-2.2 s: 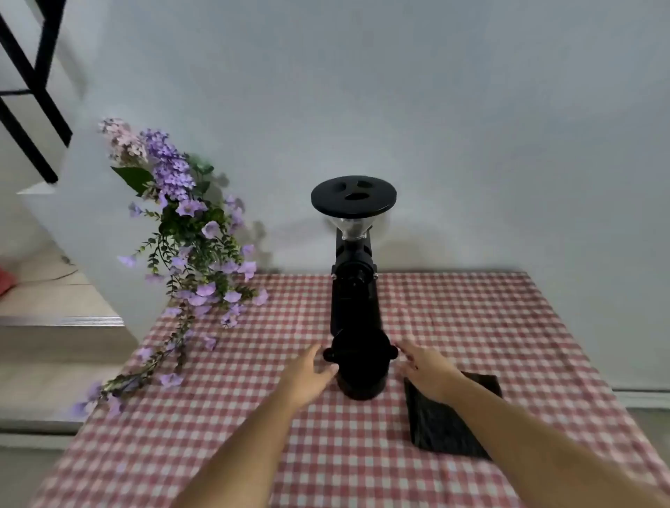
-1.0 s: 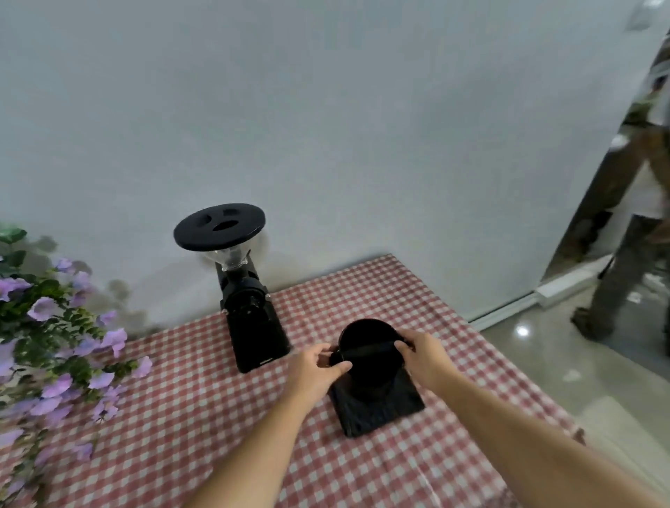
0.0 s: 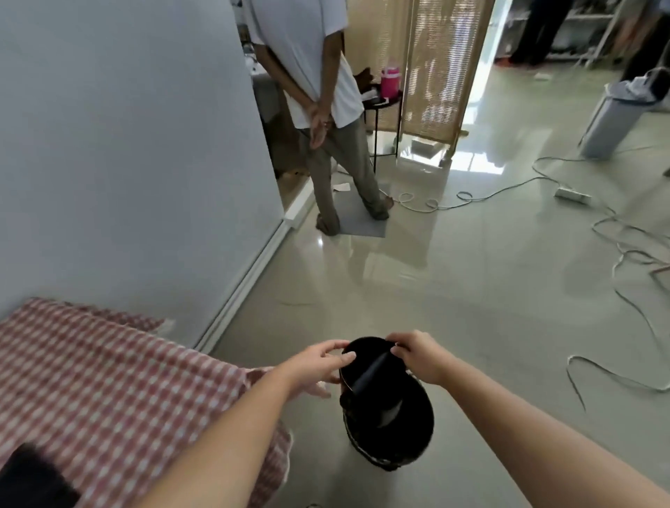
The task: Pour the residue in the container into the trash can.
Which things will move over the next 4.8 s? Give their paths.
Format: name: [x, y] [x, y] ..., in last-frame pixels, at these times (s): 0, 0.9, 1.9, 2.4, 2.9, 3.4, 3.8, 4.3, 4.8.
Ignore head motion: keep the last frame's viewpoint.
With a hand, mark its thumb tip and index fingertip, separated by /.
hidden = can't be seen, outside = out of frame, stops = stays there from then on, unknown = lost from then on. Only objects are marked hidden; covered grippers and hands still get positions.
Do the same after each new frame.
black round container with crossbar: [372, 377] [376, 358] [386, 421] [390, 416] [389, 408] [388, 404] [388, 400] [390, 397] [391, 391]
left hand: [355, 354]/[353, 347] [375, 348]/[369, 355] [395, 413]/[376, 389] [397, 413]/[376, 393] [390, 413]/[371, 395] [387, 404]/[370, 392] [387, 391]/[371, 390] [389, 387]/[373, 386] [387, 383]/[372, 382]
right hand: [394, 348]/[383, 347] [395, 361]/[386, 372] [418, 404]/[401, 411] [403, 411]/[402, 410] [402, 409]/[406, 407] [391, 405]/[398, 409] [394, 392]/[400, 413] [398, 387]/[404, 412] [399, 385]/[406, 404]

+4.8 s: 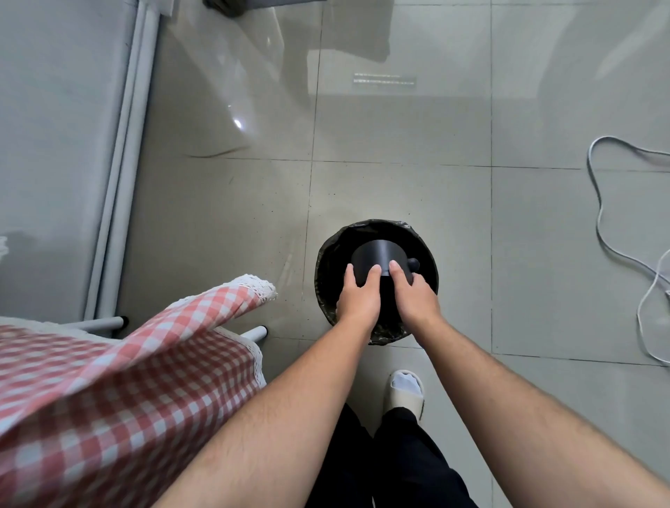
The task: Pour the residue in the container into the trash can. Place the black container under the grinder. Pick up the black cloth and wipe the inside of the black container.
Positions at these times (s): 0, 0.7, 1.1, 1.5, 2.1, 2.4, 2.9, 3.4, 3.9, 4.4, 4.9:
black round container with crossbar: [382, 272] [378, 272] [384, 275] [243, 200] hidden hidden outside outside outside stops
left hand: [375, 265]/[349, 262] [371, 270]/[346, 262] [391, 322]/[343, 260] [248, 323]/outside unknown
right hand: [393, 261]/[404, 276] [388, 263]/[400, 278] [397, 313]/[407, 266] [293, 304]/[269, 121] unknown

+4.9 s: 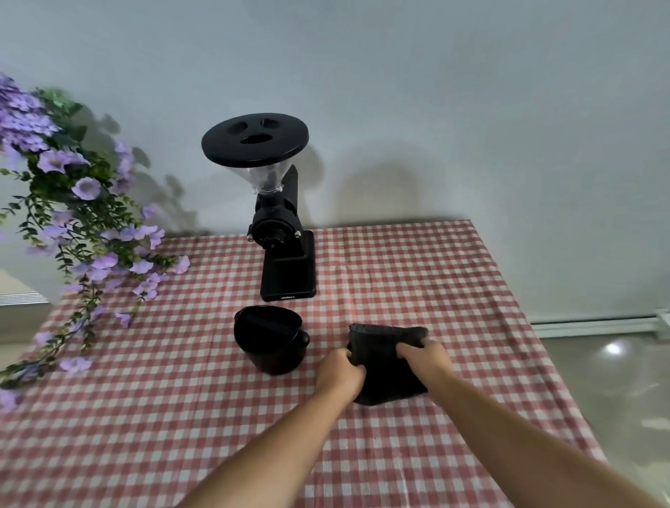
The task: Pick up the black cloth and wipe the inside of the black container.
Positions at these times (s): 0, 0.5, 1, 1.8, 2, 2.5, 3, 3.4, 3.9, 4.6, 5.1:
black round container with crossbar: [271, 338] [271, 338] [269, 336] [276, 334] [277, 336] [284, 331] [274, 330] [283, 330] [284, 326] [269, 324] [275, 333]
black cloth: [386, 362] [371, 307] [289, 328] [290, 304] [273, 317] [290, 298] [317, 324] [289, 315] [284, 300] [301, 321] [295, 353]
left hand: [357, 362]/[357, 359] [339, 308]/[339, 306] [278, 362]/[239, 316] [285, 355]/[254, 307] [287, 349]/[251, 308] [288, 355]/[246, 304] [276, 357]/[255, 298] [299, 350]/[253, 302] [307, 350]/[247, 304] [264, 364]/[245, 301] [268, 354]/[245, 293]
right hand: [397, 348]/[403, 348] [387, 274]/[381, 264] [282, 313]/[272, 309] [297, 294]/[268, 292] [278, 312]/[251, 313] [299, 293]/[266, 293] [318, 300]/[283, 312] [305, 322]/[272, 312] [294, 319]/[266, 295] [259, 354]/[246, 342] [274, 324]/[250, 312]

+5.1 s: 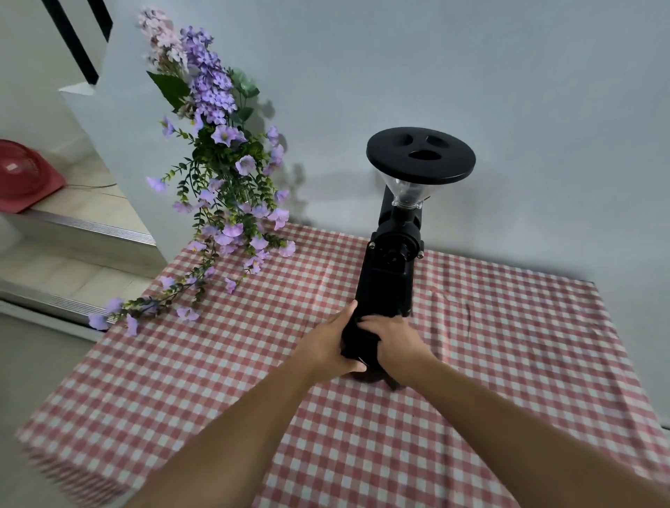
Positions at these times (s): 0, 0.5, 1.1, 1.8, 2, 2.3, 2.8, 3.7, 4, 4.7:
black round container with crossbar: [363, 342] [372, 339] [373, 337] [374, 340] [373, 339] [374, 340] [358, 340] [366, 349] [378, 342] [384, 338]
black cloth: [387, 372] [401, 330] [386, 394] [406, 383] [416, 341] [397, 381] [370, 323] [360, 334] [422, 343] [445, 334]
left hand: [365, 365]/[353, 296] [368, 366]/[361, 299] [371, 366]/[367, 303] [374, 366]/[360, 296] [372, 363]/[361, 297] [378, 366]/[359, 296] [376, 367]/[349, 316] [369, 352]/[355, 309] [369, 345]/[353, 305] [359, 334]/[365, 317]
right hand: [377, 337]/[354, 317] [414, 335]/[386, 318] [392, 365]/[370, 357] [414, 366]/[395, 360] [432, 316]/[412, 298] [405, 359]/[386, 366] [379, 312]/[366, 296] [367, 334]/[351, 329] [403, 309]/[387, 316] [457, 317]/[437, 305]

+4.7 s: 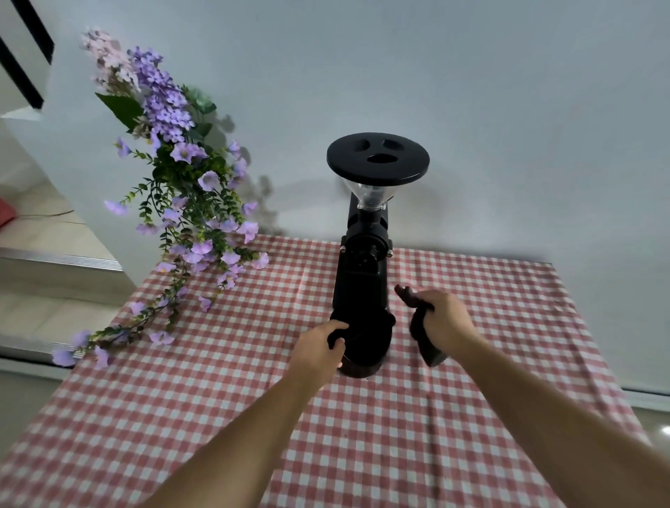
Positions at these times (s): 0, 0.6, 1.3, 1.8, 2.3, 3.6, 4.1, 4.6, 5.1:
black round container with crossbar: [363, 338] [360, 341] [368, 344] [382, 333] [370, 339] [376, 342] [360, 315] [368, 326] [361, 342]
black cloth: [421, 327] [391, 368] [400, 352] [417, 330] [425, 355] [414, 359] [401, 340] [409, 346] [397, 366]
left hand: [338, 337]/[343, 320] [341, 335]/[340, 318] [340, 347]/[361, 345] [368, 311]/[371, 321] [350, 312]/[351, 324] [364, 315]/[373, 325] [392, 305]/[339, 280] [384, 312]/[349, 290] [383, 336]/[348, 313]
right hand: [429, 310]/[410, 300] [403, 366]/[386, 351] [406, 354]/[398, 339] [415, 325]/[408, 306] [433, 319]/[426, 307] [416, 314]/[393, 320] [404, 302]/[388, 305] [408, 305]/[395, 296] [390, 335]/[395, 315]

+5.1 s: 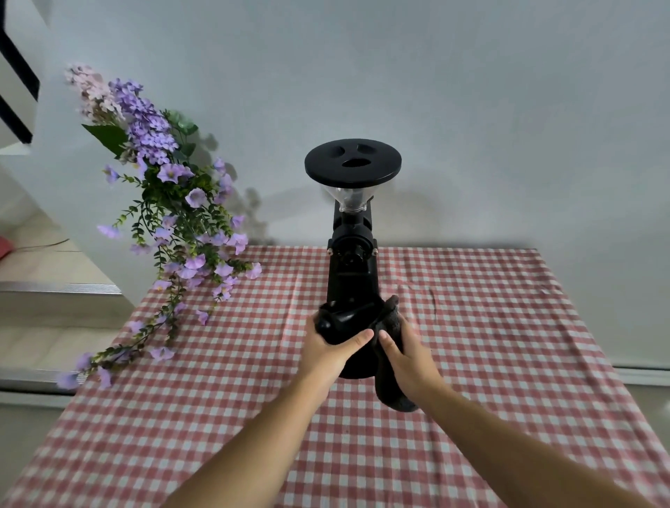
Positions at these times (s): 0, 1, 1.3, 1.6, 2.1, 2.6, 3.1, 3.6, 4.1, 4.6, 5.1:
black round container with crossbar: [353, 338] [348, 361] [355, 366] [366, 367] [364, 367] [341, 368] [346, 372] [345, 371] [339, 385] [331, 376] [333, 378]
black cloth: [388, 358] [381, 360] [395, 397] [400, 390] [404, 341] [365, 360] [362, 357] [365, 357] [348, 344] [356, 347] [367, 360]
left hand: [372, 330]/[338, 312] [345, 360]/[331, 321] [349, 362]/[341, 320] [368, 383]/[370, 317] [355, 373]/[356, 327] [339, 376]/[335, 334] [335, 369]/[347, 332] [348, 341]/[339, 323] [331, 354]/[338, 346] [311, 355]/[322, 353] [331, 352]/[337, 352]
right hand: [379, 329]/[384, 310] [374, 364]/[382, 330] [392, 373]/[387, 369] [392, 361]/[385, 354] [406, 338]/[401, 316] [374, 359]/[357, 316] [369, 357]/[352, 325] [375, 363]/[363, 327] [353, 375]/[345, 330] [363, 350]/[353, 322] [369, 351]/[358, 324]

